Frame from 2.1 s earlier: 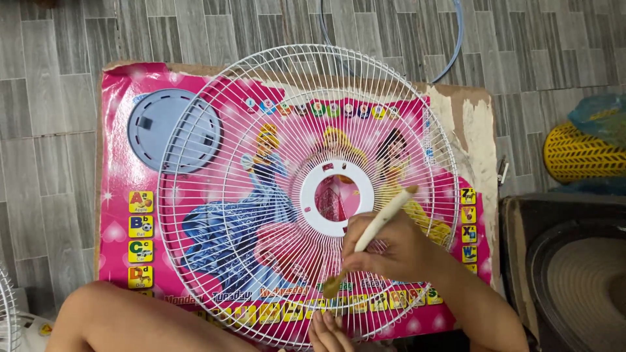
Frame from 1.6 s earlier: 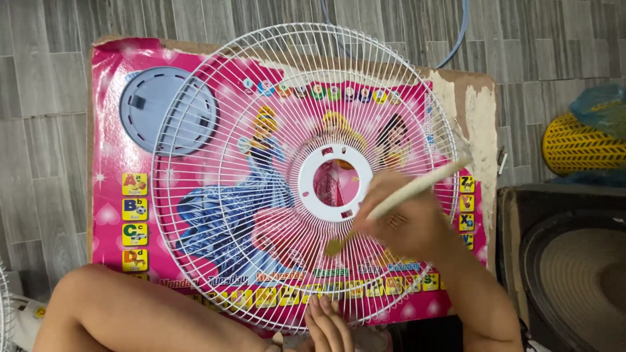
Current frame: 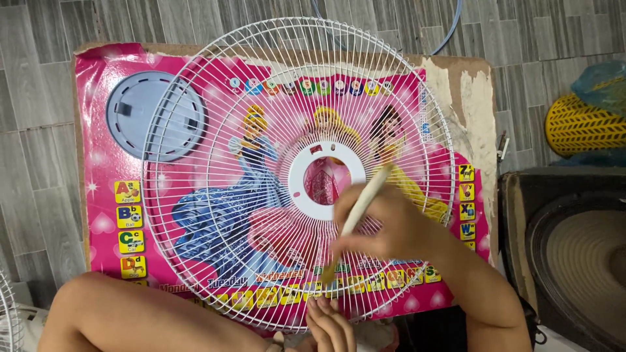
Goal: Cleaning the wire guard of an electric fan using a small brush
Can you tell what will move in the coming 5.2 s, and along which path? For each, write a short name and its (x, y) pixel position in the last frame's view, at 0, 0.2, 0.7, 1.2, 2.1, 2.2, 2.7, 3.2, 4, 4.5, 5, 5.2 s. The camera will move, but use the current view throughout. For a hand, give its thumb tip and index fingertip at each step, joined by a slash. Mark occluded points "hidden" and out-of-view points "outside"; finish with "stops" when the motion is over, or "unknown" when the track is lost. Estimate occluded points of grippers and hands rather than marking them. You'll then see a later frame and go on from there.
small brush with white handle: (350, 225) (344, 238) (365, 211) (367, 194) (469, 137) (468, 148) (346, 232) (399, 197) (348, 217) (345, 231) (369, 189) (347, 221)
left hand: (315, 304)/(328, 300) (318, 299)/(326, 299) (313, 299)/(322, 297) (314, 292)/(322, 291) (315, 300)/(321, 299) (318, 298)/(320, 300) (315, 300)/(320, 302) (318, 302)/(320, 305) (317, 302)/(318, 308) (319, 294)/(325, 297) (314, 294)/(322, 298) (323, 292)/(322, 297)
right hand: (336, 247)/(346, 225) (329, 257)/(342, 236) (345, 242)/(345, 187) (339, 228)/(356, 201) (412, 151)/(433, 137) (440, 158)/(443, 136) (332, 250)/(341, 220) (366, 231)/(391, 142) (331, 225)/(350, 198) (329, 242)/(349, 216) (346, 210)/(365, 179) (335, 233)/(348, 198)

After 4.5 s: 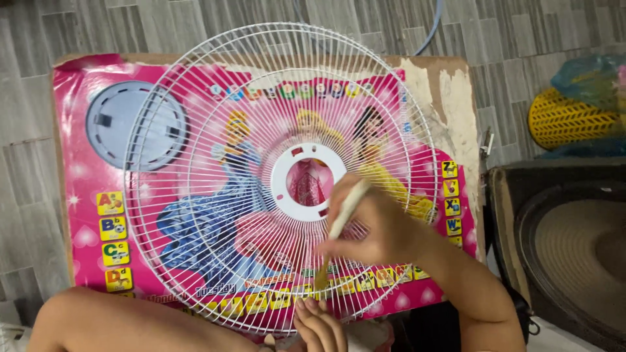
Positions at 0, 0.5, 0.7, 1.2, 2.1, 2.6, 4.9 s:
small brush with white handle: (335, 232) (357, 189) (337, 222) (361, 171) (383, 172) (369, 200) (429, 149)
left hand: (314, 298)/(320, 300) (309, 297)/(317, 301) (318, 295)/(317, 300) (324, 311)/(323, 306) (323, 290)/(327, 295) (315, 297)/(325, 299) unknown
right hand: (320, 244)/(339, 217) (336, 212)/(353, 180) (326, 234)/(337, 199) (337, 191)/(361, 156) (352, 185)/(384, 159) (340, 222)/(367, 186) (400, 156)/(405, 126)

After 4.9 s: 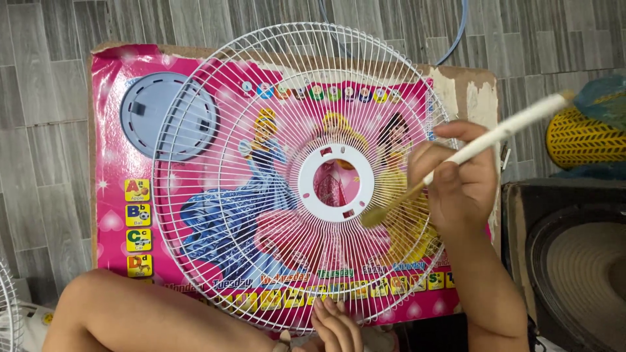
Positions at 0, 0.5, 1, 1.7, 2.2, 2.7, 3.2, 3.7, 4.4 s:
small brush with white handle: (460, 157) (383, 200) (365, 217) (382, 198) (385, 195) (477, 207) (417, 286) (423, 284) (402, 198)
right hand: (430, 163)/(435, 132) (351, 236)/(366, 206) (347, 230)/(356, 214) (352, 225)/(373, 196) (358, 220)/(380, 192) (463, 201)/(478, 192) (389, 272)/(425, 272) (399, 267)/(434, 271) (385, 216)/(393, 159)

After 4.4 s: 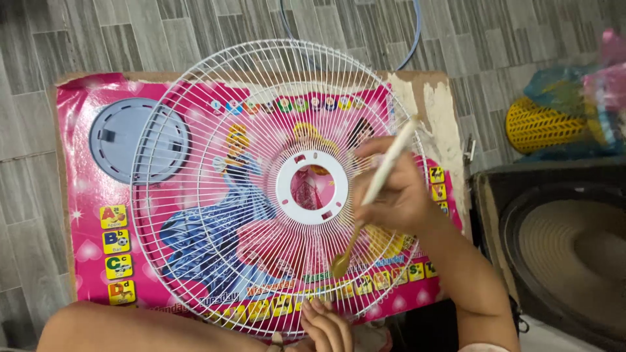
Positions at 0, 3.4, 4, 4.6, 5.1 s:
small brush with white handle: (372, 194) (372, 197) (374, 194) (354, 231) (351, 234)
right hand: (358, 212)/(360, 158) (347, 197)/(370, 193) (348, 207)/(370, 207) (333, 229)/(352, 226) (332, 230)/(350, 229)

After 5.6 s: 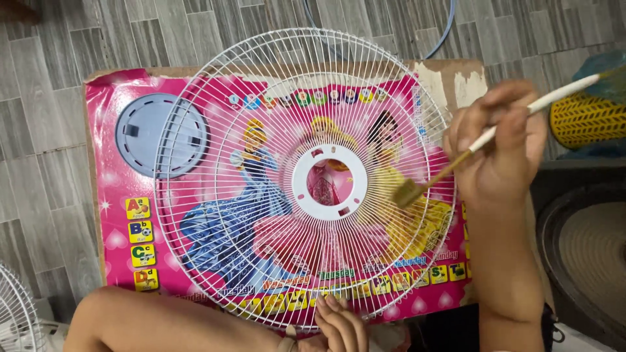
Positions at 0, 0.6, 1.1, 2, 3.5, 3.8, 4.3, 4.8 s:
small brush with white handle: (489, 135) (472, 243) (448, 227) (356, 180) (352, 183) (349, 193) (337, 219) (346, 183)
white wire fan guard: (314, 180) (317, 170) (325, 165) (311, 172) (307, 177) (306, 176) (310, 172) (308, 176)
left hand: (342, 293)/(337, 301) (349, 282)/(340, 291) (354, 281)/(345, 282) (317, 278)/(334, 283) (322, 291)/(328, 291) (320, 289)/(330, 290) (328, 284)/(331, 287) (331, 287)/(331, 291)
right hand: (501, 118)/(487, 112) (510, 230)/(487, 212) (475, 215)/(477, 182) (346, 151)/(368, 130) (352, 141)/(373, 133) (352, 153)/(368, 150) (336, 164)/(350, 159) (343, 145)/(356, 139)

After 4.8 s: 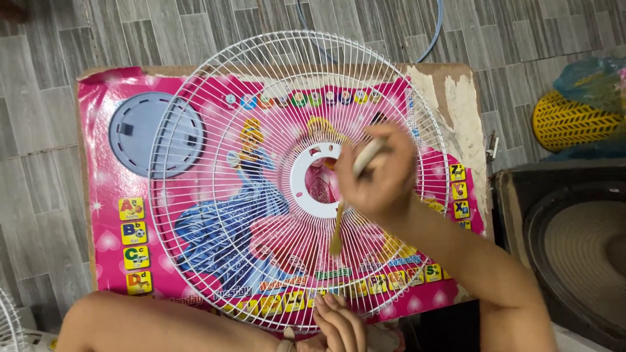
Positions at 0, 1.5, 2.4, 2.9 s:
small brush with white handle: (350, 186) (383, 160) (356, 233) (374, 188)
left hand: (333, 294)/(334, 298) (323, 305)/(329, 309) (325, 302)/(331, 305) (330, 300)/(334, 304)
right hand: (346, 147)/(361, 140) (374, 121)/(422, 87) (346, 190)/(362, 212) (380, 153)/(410, 152)

